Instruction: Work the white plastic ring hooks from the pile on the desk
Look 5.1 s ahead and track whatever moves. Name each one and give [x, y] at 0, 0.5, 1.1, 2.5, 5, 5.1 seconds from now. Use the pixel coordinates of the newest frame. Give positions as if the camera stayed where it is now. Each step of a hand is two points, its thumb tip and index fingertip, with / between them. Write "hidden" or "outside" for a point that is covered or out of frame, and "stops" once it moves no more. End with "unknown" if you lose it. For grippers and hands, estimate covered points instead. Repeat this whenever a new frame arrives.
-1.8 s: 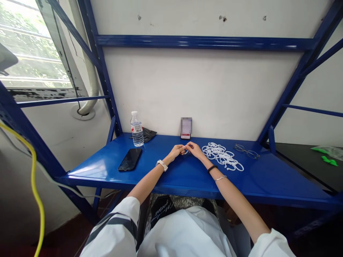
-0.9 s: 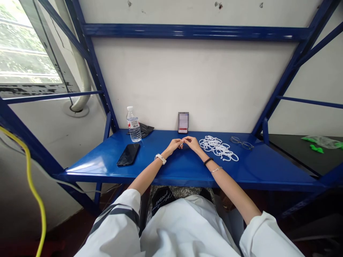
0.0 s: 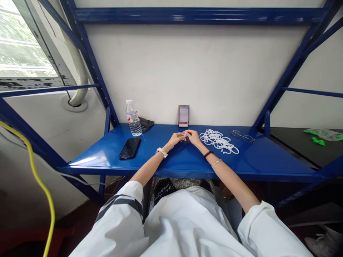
left hand: [187, 136]/[186, 137] [187, 135]/[186, 136] [187, 134]/[186, 136] [181, 127]/[179, 136] [182, 131]/[182, 138] [181, 130]/[181, 138]

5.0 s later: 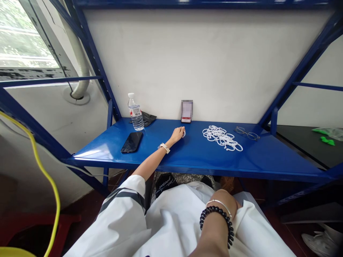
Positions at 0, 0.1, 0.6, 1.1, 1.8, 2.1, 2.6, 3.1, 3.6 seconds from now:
white plastic ring hook: [184, 133] [184, 133] [184, 132] [184, 132] [185, 133] [185, 131] [184, 129] [177, 127] [172, 125]

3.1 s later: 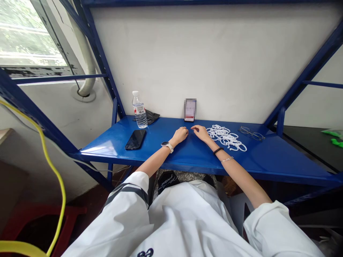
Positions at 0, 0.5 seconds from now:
left hand: [187, 132]/[188, 134] [173, 127]/[178, 125]

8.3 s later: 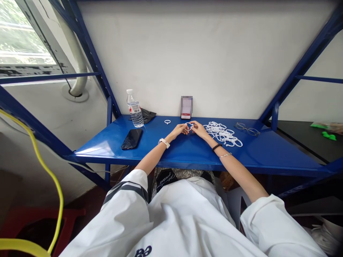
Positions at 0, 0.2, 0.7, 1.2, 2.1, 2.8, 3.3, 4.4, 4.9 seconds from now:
right hand: [191, 128]/[189, 124] [190, 128]/[188, 123] [189, 127]/[189, 125] [189, 126]/[190, 127] [190, 126]/[190, 127] [190, 124]/[190, 127] [189, 124]/[190, 130] stops

